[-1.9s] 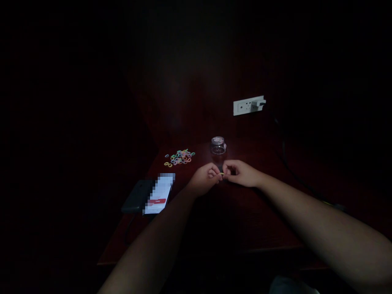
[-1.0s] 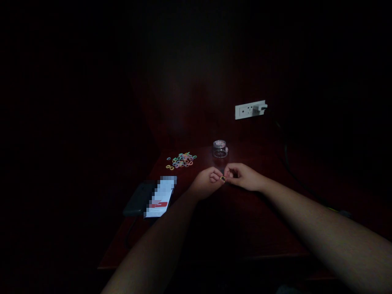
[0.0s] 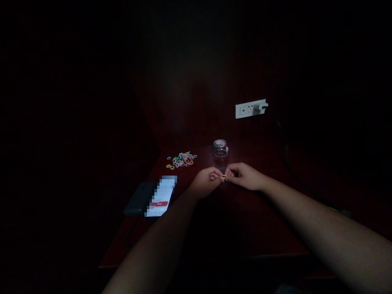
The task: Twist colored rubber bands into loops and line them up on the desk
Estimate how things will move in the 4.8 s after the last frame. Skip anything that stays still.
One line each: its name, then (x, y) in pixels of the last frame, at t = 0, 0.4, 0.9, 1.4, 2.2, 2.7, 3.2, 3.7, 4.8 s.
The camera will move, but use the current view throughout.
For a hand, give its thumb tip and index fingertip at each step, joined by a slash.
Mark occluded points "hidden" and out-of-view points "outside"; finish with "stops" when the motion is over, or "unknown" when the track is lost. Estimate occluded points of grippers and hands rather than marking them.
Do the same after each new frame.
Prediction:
yellow rubber band: (224, 176) (224, 177) (223, 177) (225, 178) (224, 177) (225, 178) (226, 177) (225, 177) (240, 167)
right hand: (225, 180)/(227, 180) (226, 179)/(230, 180) (225, 179)/(226, 178) (225, 180)/(227, 180) (225, 178)/(226, 178) (226, 177)/(227, 178) (227, 176)/(228, 176) (225, 177)/(226, 178) (243, 166)/(244, 167)

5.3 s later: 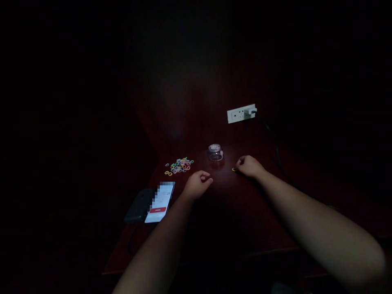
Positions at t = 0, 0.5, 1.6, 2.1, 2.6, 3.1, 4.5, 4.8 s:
yellow rubber band: (234, 170) (235, 172) (231, 170) (222, 177) stops
left hand: (212, 180)/(210, 176) (207, 172)/(197, 169) (207, 174)/(198, 165) (221, 180)/(222, 179) stops
right hand: (237, 167)/(238, 168) (237, 163)/(237, 165) (232, 171)/(234, 170) (222, 178)/(222, 179) stops

